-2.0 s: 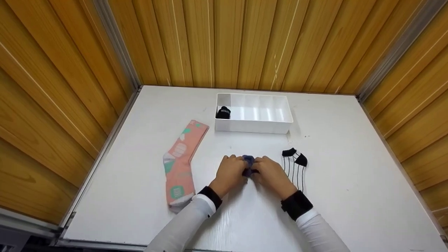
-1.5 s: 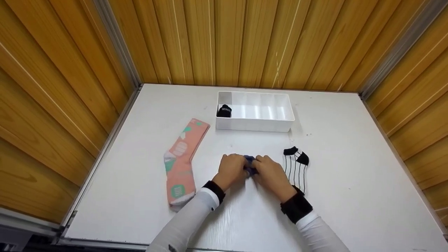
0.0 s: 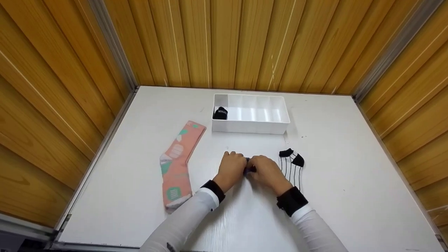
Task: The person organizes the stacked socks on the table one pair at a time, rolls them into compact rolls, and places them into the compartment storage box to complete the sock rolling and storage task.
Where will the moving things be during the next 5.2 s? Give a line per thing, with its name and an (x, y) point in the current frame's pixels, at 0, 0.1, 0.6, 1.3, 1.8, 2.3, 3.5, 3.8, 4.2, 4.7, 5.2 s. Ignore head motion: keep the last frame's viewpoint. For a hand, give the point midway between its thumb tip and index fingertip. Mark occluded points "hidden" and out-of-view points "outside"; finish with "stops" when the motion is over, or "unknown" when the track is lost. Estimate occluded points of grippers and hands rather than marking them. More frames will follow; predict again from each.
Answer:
left hand: (246, 168) (246, 167) (244, 169) (244, 171) (246, 169) (246, 171) (247, 166) (247, 166) (246, 165) (246, 164) (232, 132)
right hand: (251, 175) (252, 174) (252, 173) (251, 172) (251, 172) (252, 173) (252, 168) (251, 167) stops

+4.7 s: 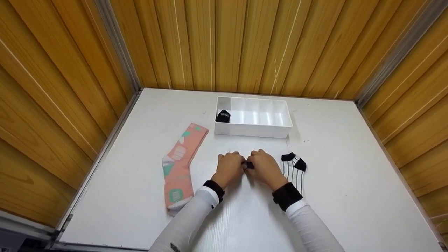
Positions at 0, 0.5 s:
left hand: (248, 167) (235, 135)

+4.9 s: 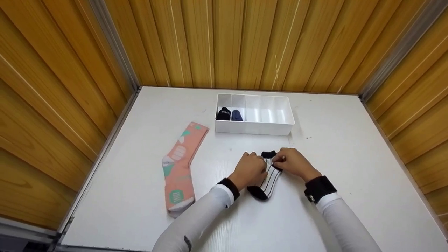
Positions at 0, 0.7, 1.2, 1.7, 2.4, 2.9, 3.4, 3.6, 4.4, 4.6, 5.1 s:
black and white striped pair of socks: (269, 177) (251, 176) (250, 168) (247, 166) (238, 164) (239, 163) (252, 158) stops
left hand: (268, 174) (252, 167) (248, 168) (250, 166) (260, 186) (257, 187) (245, 175) (246, 177) (247, 182) (245, 180) (245, 174)
right hand: (277, 165) (257, 164) (258, 171) (255, 181) (255, 162) (256, 162) (265, 167) (264, 168) (255, 185) (254, 183) (254, 176)

